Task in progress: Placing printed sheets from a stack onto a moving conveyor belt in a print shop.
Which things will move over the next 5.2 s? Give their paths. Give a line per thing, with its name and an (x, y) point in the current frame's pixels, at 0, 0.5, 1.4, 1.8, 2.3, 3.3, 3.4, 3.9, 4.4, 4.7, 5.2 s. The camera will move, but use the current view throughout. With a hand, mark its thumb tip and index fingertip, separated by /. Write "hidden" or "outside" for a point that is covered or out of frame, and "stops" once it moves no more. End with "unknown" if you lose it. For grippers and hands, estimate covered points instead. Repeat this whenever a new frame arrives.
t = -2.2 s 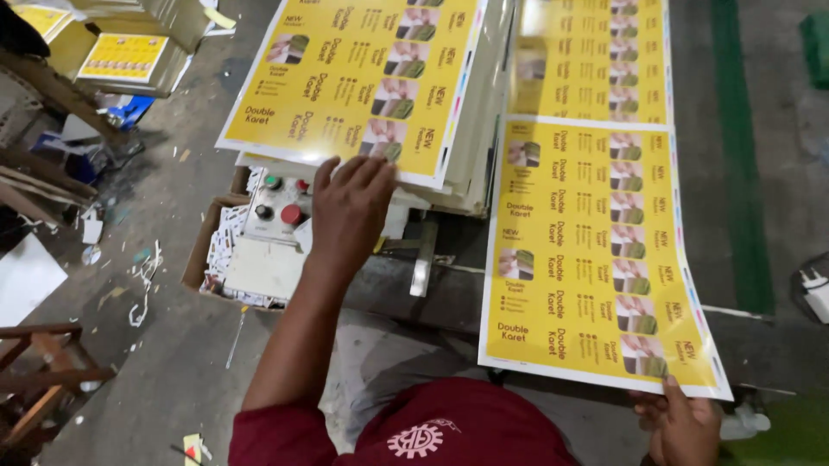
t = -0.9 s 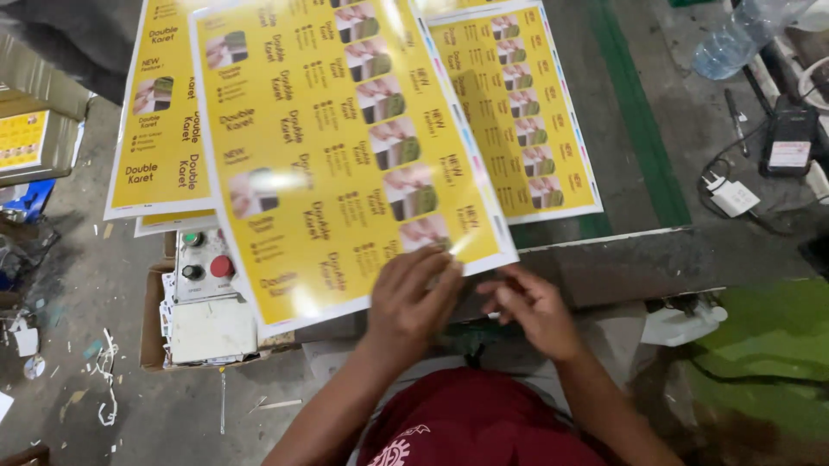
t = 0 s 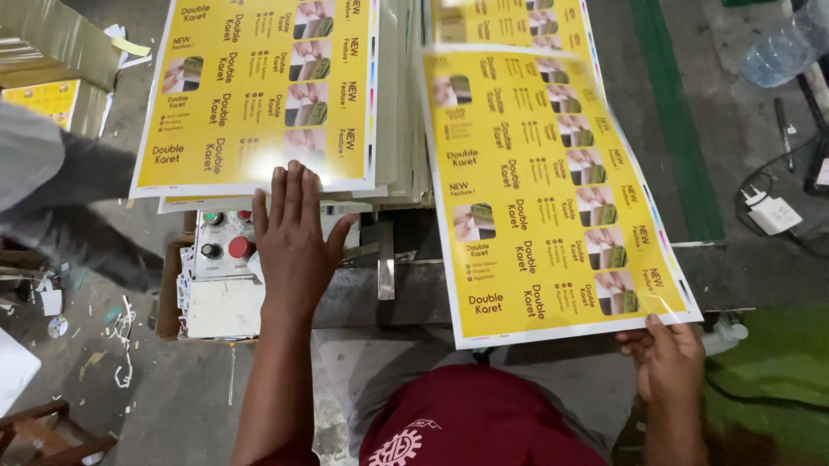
yellow printed sheet: (544, 194) (558, 200) (517, 31) (517, 31) (517, 31) (517, 31) (517, 31) hidden hidden hidden hidden
yellow printed sheet: (259, 84) (282, 102) (366, 136) (434, 144) (539, 189) (541, 169) (541, 160) (515, 57) stops
yellow printed sheet: hidden hidden (219, 89) (219, 89) (219, 89) (296, 122) (294, 118) (393, 152) (473, 181) (528, 197) (560, 214)
yellow printed sheet: hidden hidden hidden hidden hidden (166, 99) (166, 99) (166, 99) (166, 99) (166, 99) (267, 107)
left hand: (353, 211)/(307, 175) (320, 186)/(319, 181) (448, 265)/(446, 252) (521, 306)/(510, 269) (357, 208)/(305, 164) (347, 206)/(346, 193) (342, 210)/(345, 197) (498, 273)/(499, 246) (393, 226)/(369, 188) (350, 209)/(294, 162) (297, 178)/(297, 166)
right hand: (653, 320)/(650, 309) (653, 333)/(651, 323) (569, 283)/(566, 262) (562, 273)/(553, 269) (650, 314)/(645, 304) (624, 278)/(623, 276) (624, 278)/(630, 264) (534, 289)/(526, 256) (627, 286)/(624, 279) (656, 318)/(654, 309) (662, 339)/(659, 331)

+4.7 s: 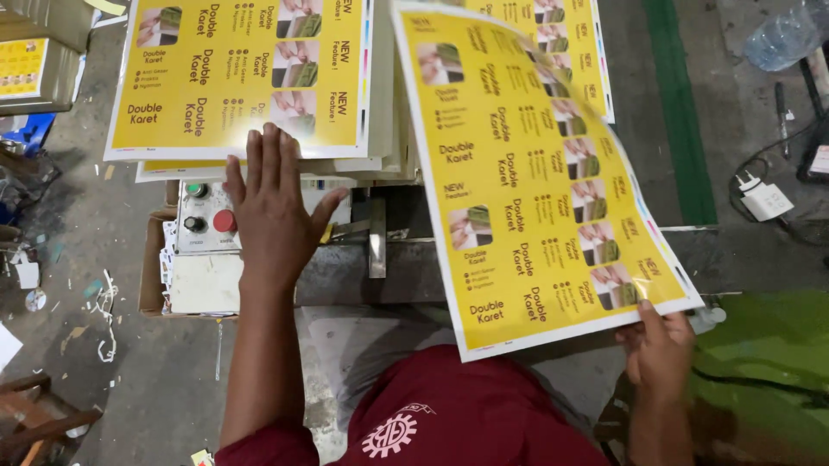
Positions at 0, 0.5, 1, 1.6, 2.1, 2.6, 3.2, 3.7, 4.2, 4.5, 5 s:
yellow printed sheet: (531, 181) (562, 199) (545, 159) (527, 14) (527, 14) (527, 14) (527, 14) (527, 14) hidden hidden hidden
yellow printed sheet: (240, 71) (254, 75) (289, 103) (368, 136) (443, 159) (570, 177) (547, 191) (573, 95) stops
yellow printed sheet: hidden hidden (156, 75) (156, 75) (156, 75) (156, 75) (291, 105) (291, 110) (395, 152) (467, 154) (563, 195)
left hand: (343, 188)/(284, 137) (288, 154)/(288, 140) (352, 188)/(347, 181) (457, 254)/(456, 239) (458, 254)/(455, 221) (343, 184)/(301, 138) (351, 202)/(348, 189) (349, 212)/(348, 203) (522, 283)/(520, 266) (435, 241)/(431, 206) (332, 180)/(296, 143)
right hand: (648, 305)/(646, 296) (651, 325)/(648, 318) (619, 273)/(616, 273) (552, 277)/(551, 253) (593, 271)/(588, 264) (663, 314)/(659, 306) (630, 320)/(628, 313) (623, 278)/(634, 264) (539, 275)/(525, 248) (602, 274)/(599, 265) (656, 317)/(653, 307)

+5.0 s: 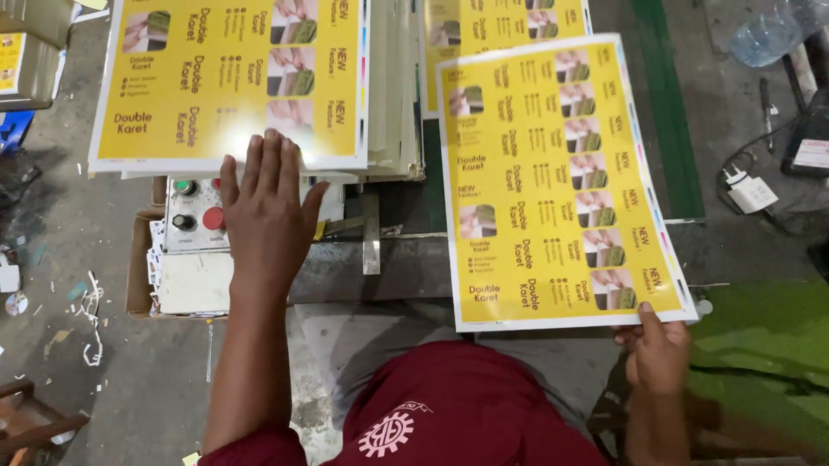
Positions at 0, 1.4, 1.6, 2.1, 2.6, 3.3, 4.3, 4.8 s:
yellow printed sheet: (551, 188) (558, 110) (558, 110) (558, 110) (558, 110) (558, 110) hidden hidden
yellow printed sheet: (233, 78) (370, 145) (415, 143) (534, 158) (542, 198) (529, 161) (489, 10) (489, 10)
yellow printed sheet: hidden (168, 85) (168, 85) (168, 85) (233, 81) (266, 103) (403, 135) (507, 159)
left hand: (323, 179)/(285, 142) (464, 258)/(463, 241) (516, 283)/(511, 256) (356, 185)/(314, 142) (288, 157)/(295, 145) (353, 203)/(352, 189) (522, 287)/(511, 259) (349, 235)/(324, 180)
right hand: (645, 308)/(642, 298) (548, 274)/(543, 252) (526, 271)/(511, 258) (627, 290)/(623, 290) (622, 317)/(616, 313) (609, 268)/(603, 268) (537, 256)/(535, 237) (631, 283)/(631, 278)

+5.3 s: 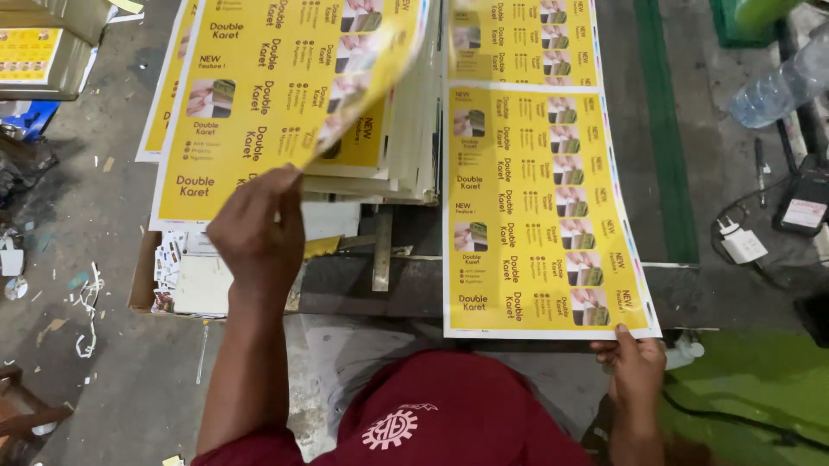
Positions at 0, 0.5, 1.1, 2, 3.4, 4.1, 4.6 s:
yellow printed sheet: (538, 210) (533, 201) (524, 137) (524, 137) (524, 137) hidden hidden
yellow printed sheet: (285, 104) (298, 114) (293, 108) (488, 154) (529, 146) (566, 83) (566, 83)
yellow printed sheet: (158, 91) (158, 91) (158, 91) (158, 91) (283, 96) (419, 136) (524, 158)
left hand: (291, 173)/(291, 177) (348, 212)/(347, 195) (346, 232)/(346, 214) (363, 201)/(341, 168) (347, 187)/(346, 179) (513, 290)/(508, 250) (377, 213)/(330, 159)
right hand: (622, 329)/(619, 323) (610, 316)/(606, 313) (604, 277)/(614, 266) (588, 275)/(583, 267) (597, 252)/(598, 248) (537, 250)/(530, 242) (609, 288)/(607, 285)

